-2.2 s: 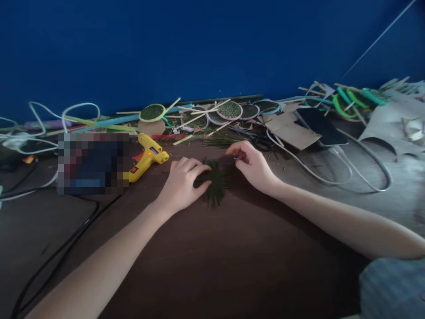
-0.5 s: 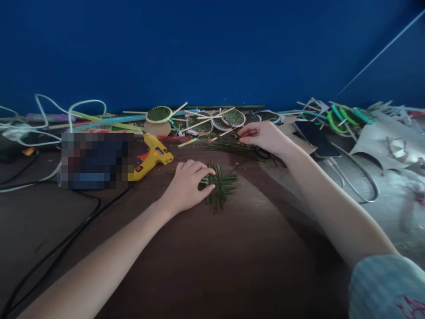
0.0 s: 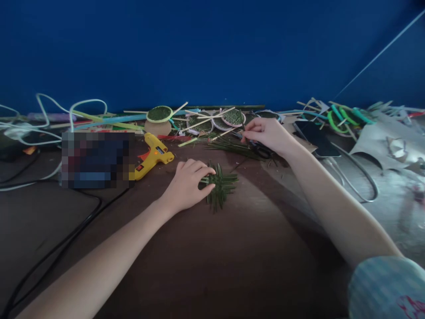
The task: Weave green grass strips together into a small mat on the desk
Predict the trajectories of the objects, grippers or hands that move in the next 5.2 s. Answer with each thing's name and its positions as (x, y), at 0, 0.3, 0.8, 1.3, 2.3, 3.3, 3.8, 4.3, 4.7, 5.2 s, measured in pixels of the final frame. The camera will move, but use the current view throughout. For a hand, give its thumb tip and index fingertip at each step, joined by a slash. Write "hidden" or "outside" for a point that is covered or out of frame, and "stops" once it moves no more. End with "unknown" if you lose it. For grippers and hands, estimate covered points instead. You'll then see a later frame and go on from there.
thin green grass strip: (235, 138) (228, 147) (223, 152) (215, 151) (211, 152) (211, 156) (214, 158) (215, 165) (215, 169) (216, 173)
left hand: (213, 184)/(213, 176) (212, 184)/(213, 173) (212, 183)/(207, 170) (213, 183)/(207, 167) (213, 183)/(208, 167) (212, 183)/(206, 167) (212, 183)/(206, 169) (212, 184)/(207, 167) (212, 183)/(208, 163) (212, 184)/(209, 166)
right hand: (242, 136)/(244, 135) (236, 148)/(236, 146) (233, 156)/(233, 155) (225, 155)/(228, 155) (218, 157)/(221, 158) (219, 160)/(221, 161) (222, 160)/(226, 160) (220, 166)/(224, 166) (220, 170)/(224, 170) (220, 173)/(223, 173)

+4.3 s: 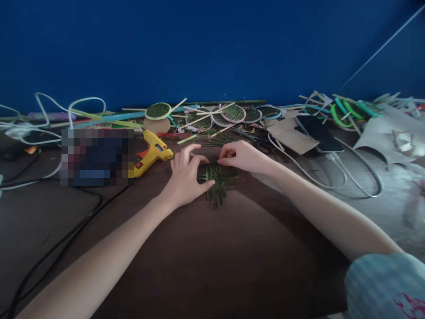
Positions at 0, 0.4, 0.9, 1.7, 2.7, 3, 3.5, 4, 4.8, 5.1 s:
thin green grass strip: (214, 162) (214, 166) (215, 169) stops
left hand: (212, 180)/(206, 164) (211, 180)/(207, 159) (211, 181)/(208, 163) (211, 181)/(209, 166) (211, 180)/(209, 170) stops
right hand: (219, 162)/(223, 163) (219, 166)/(223, 166) (219, 169)/(222, 169) (218, 170)/(224, 170) (218, 170)/(224, 170) (217, 170)/(224, 170) (213, 171)/(224, 171) stops

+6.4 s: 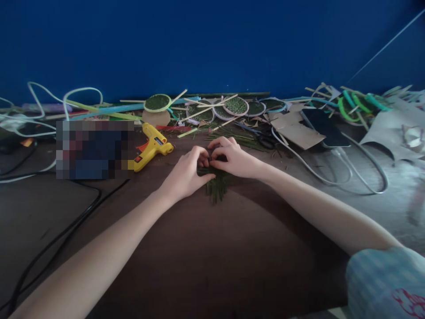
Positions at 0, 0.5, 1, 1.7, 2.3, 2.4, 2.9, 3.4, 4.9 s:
left hand: (212, 176)/(207, 160) (213, 176)/(208, 160) (212, 175)/(206, 160) (211, 175)/(209, 163) (208, 173)/(209, 163) (208, 173)/(209, 162) (209, 173)/(210, 164) (209, 173)/(210, 164) (209, 167)/(211, 171)
right hand: (212, 164)/(213, 167) (213, 165)/(212, 160) (223, 152)/(221, 153) (225, 168)/(233, 167) (224, 167)/(233, 166) (225, 168)/(233, 166) (227, 169)/(234, 166) (226, 167)/(233, 166) (228, 141)/(225, 143)

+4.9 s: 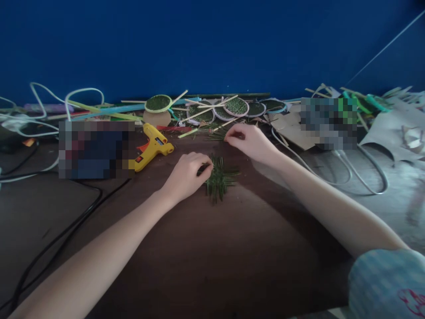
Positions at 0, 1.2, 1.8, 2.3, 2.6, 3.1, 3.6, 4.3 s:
thin green grass strip: (220, 138) (215, 160) (215, 160) (216, 166) (217, 167) (217, 164) (218, 167) (216, 167)
right hand: (228, 141)/(226, 143) (216, 160)/(216, 156) (218, 159)/(218, 159) (219, 166)/(220, 162) (219, 169)/(220, 162) (218, 158)/(223, 154) (221, 164)/(222, 163) (217, 167)/(217, 165)

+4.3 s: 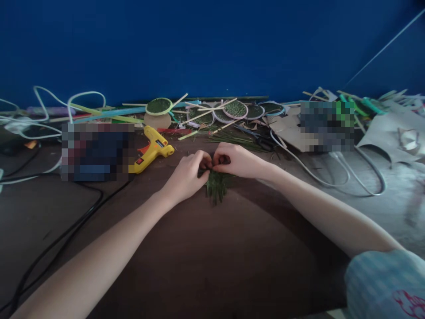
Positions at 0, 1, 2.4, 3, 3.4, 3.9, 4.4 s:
right hand: (216, 168)/(217, 167) (214, 165)/(218, 167) (228, 167)/(236, 168) (218, 158)/(221, 164) (220, 154)/(218, 159) (224, 166)/(220, 161) (224, 167)/(220, 162)

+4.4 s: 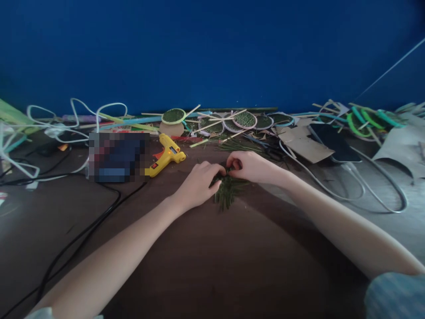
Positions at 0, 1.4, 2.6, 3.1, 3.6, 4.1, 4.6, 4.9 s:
left hand: (218, 182)/(223, 177) (218, 181)/(223, 176) (218, 181)/(225, 168) (218, 181)/(223, 169) (216, 182)/(223, 174) (222, 187)/(226, 176) stops
right hand: (233, 174)/(229, 169) (237, 173)/(233, 172) (235, 175)/(235, 174) (235, 177)/(236, 175) (235, 177)/(235, 174) (233, 176)/(235, 172) (233, 176)/(234, 173) (235, 170)/(233, 168)

